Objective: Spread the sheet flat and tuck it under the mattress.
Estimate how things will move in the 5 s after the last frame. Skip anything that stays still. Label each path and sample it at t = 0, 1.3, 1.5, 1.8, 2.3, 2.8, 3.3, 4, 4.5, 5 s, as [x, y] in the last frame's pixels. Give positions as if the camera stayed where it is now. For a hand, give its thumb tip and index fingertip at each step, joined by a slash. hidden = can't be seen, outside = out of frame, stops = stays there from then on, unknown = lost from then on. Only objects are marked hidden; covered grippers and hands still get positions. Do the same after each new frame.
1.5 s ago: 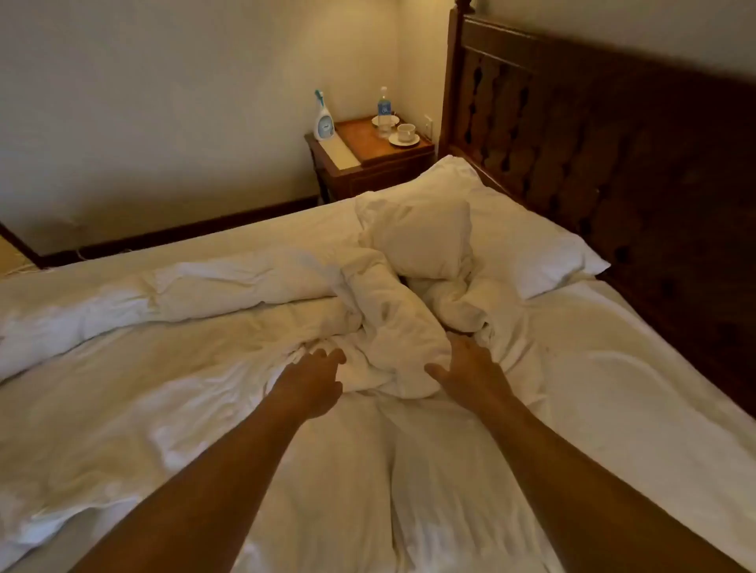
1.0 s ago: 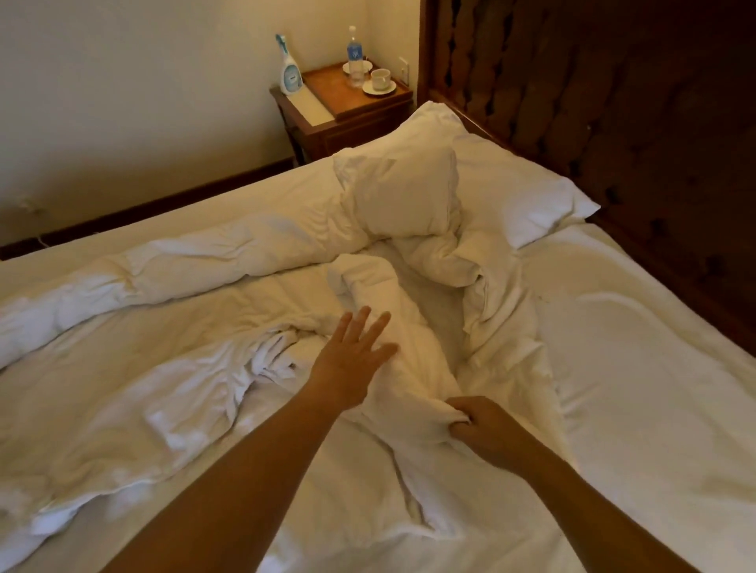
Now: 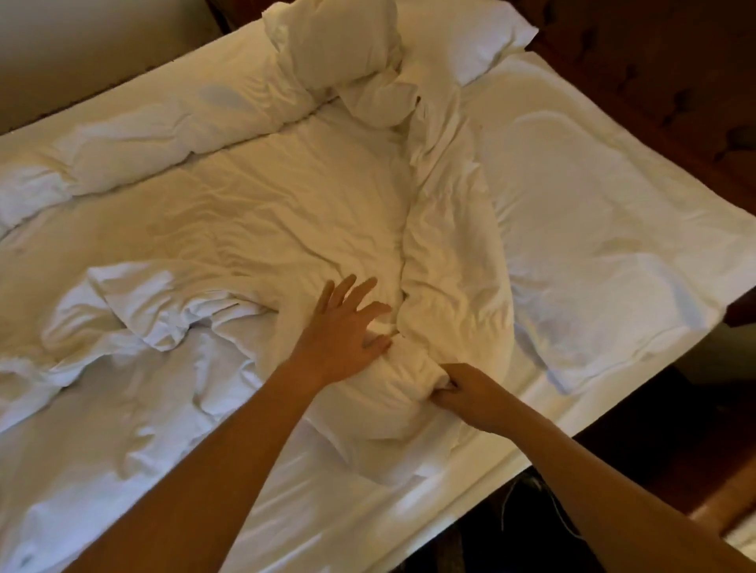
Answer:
white duvet: [260, 230] [318, 251] [335, 230] [367, 200] [437, 162] [457, 170] [465, 165] [480, 250] [481, 239] [455, 202]
left hand: [388, 337]/[384, 319] [489, 344]/[478, 344] [534, 297]/[519, 300] [597, 260]/[572, 253] [617, 197]/[592, 190] [641, 208]/[622, 194] [647, 216]/[621, 209] [564, 206]/[537, 193] [586, 129]/[569, 124] [506, 128]/[494, 120]
right hand: [427, 393]/[416, 382] [531, 408]/[526, 411] [550, 345]/[523, 364] [604, 340]/[589, 342] [669, 280]/[655, 298] [698, 300]/[690, 322] [726, 331]/[718, 357] [638, 224]/[637, 210] [634, 170]/[632, 177] [608, 161]/[601, 141]

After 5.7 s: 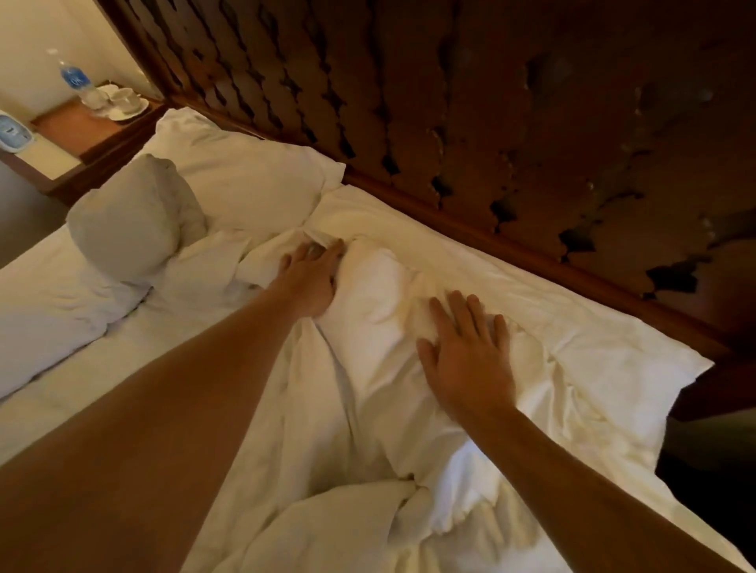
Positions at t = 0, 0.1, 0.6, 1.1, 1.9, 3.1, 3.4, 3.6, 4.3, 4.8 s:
white duvet: [289, 437] [294, 446] [337, 406] [427, 407] [380, 473] outside outside outside outside outside
left hand: [328, 277]/[337, 242] [329, 268]/[341, 230] [650, 471]/[673, 454] [723, 569]/[672, 513] [688, 547]/[703, 537] outside outside outside outside unknown
right hand: [423, 336]/[437, 302] [445, 349]/[457, 314] outside outside outside outside outside outside outside outside

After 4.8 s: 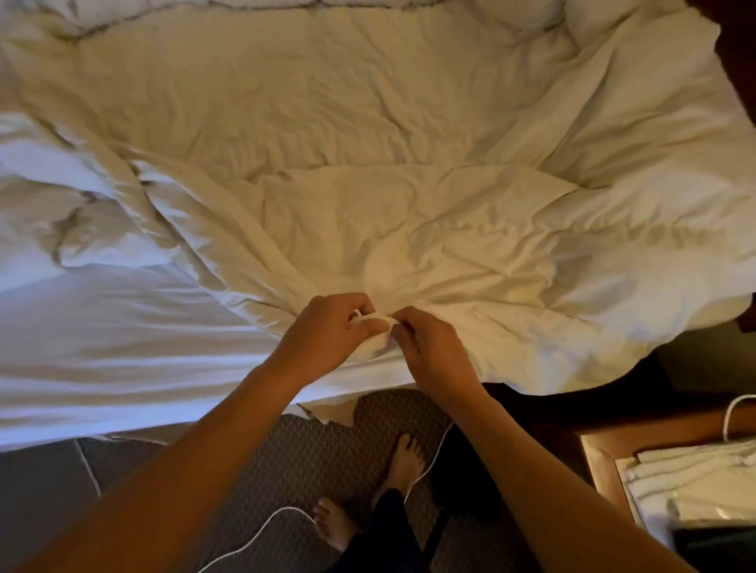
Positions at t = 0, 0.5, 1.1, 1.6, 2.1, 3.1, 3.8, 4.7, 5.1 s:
white duvet: [366, 154] [286, 166] [222, 132] [121, 21] outside outside outside hidden hidden
left hand: [386, 322]/[373, 325] [253, 327]/[253, 323] [172, 381]/[169, 372] [53, 269]/[72, 308] outside outside outside outside outside
right hand: [394, 325]/[390, 329] [399, 343]/[398, 354] [245, 335]/[265, 371] [74, 283]/[85, 318] [26, 183]/[38, 221] outside outside outside outside

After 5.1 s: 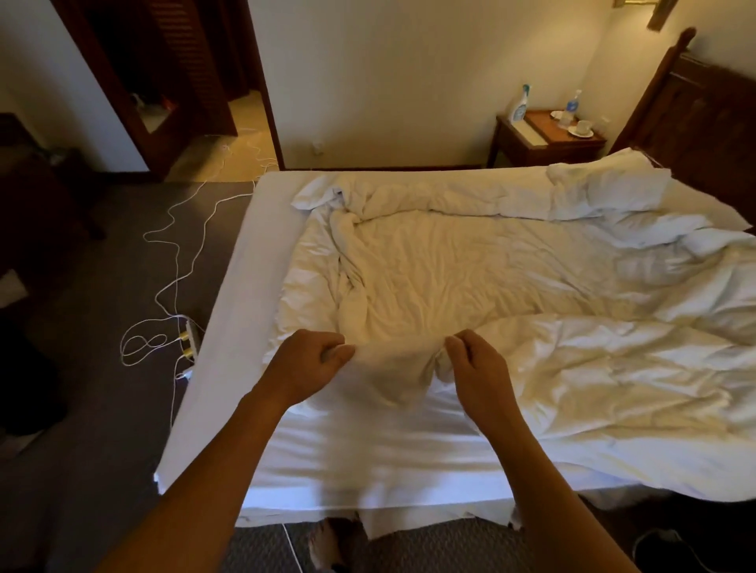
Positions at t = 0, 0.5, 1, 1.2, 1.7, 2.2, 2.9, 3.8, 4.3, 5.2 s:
white duvet: [520, 289] [456, 301] [340, 296] [286, 291] [272, 296] [199, 314] [213, 330] [259, 422] [311, 399] [361, 395]
left hand: [351, 343]/[320, 362] [282, 363]/[259, 384] [210, 362]/[203, 379] [188, 353]/[176, 366] [144, 377]/[165, 371] [61, 371]/[83, 386] outside/[15, 422] [102, 555]/[125, 537] [230, 490]/[241, 491] [319, 467]/[331, 460]
right hand: [452, 339]/[449, 360] [316, 364]/[318, 386] [307, 354]/[297, 375] [228, 371]/[237, 359] [220, 343]/[206, 364] [113, 383]/[111, 399] [50, 478]/[42, 493] [155, 565]/[150, 562] [292, 540]/[287, 546] [314, 516]/[294, 526]

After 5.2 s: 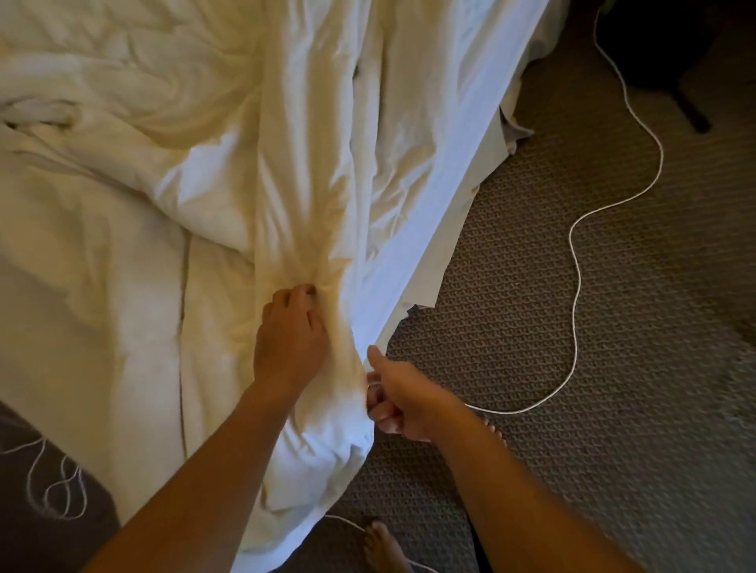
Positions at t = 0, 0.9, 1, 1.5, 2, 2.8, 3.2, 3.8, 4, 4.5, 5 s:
white duvet: [224, 177] [233, 174] [241, 162] [259, 61] [271, 23] outside outside outside outside outside outside
left hand: [306, 312]/[309, 292] [312, 335]/[319, 309] [317, 329]/[324, 302] [358, 213]/[365, 195] [349, 164]/[361, 152] [399, 139]/[410, 142] [442, 18]/outside outside outside outside outside
right hand: [366, 351]/[360, 386] [431, 358]/[421, 382] [446, 368]/[444, 385] [449, 227]/[454, 226] [420, 149]/[423, 170] [507, 161]/[535, 172] [555, 11]/[548, 34] outside outside outside outside

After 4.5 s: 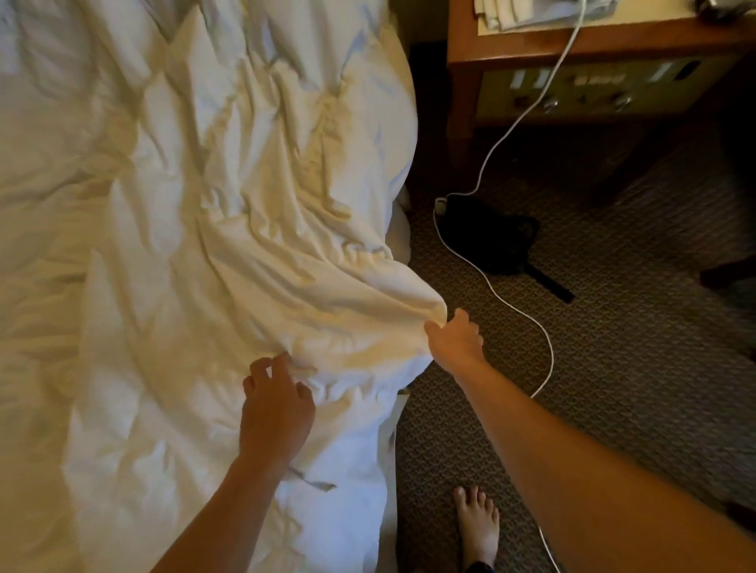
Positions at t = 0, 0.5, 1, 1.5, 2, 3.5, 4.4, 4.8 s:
white duvet: [165, 284] [169, 195] [193, 148] [181, 78] outside outside outside outside
left hand: [294, 388]/[287, 357] [304, 255]/[308, 224] [304, 197]/[314, 174] [302, 113]/[316, 102] outside outside outside outside
right hand: [428, 318]/[461, 307] [405, 202]/[400, 223] [421, 138]/[427, 148] [393, 108]/[410, 116] outside outside outside outside

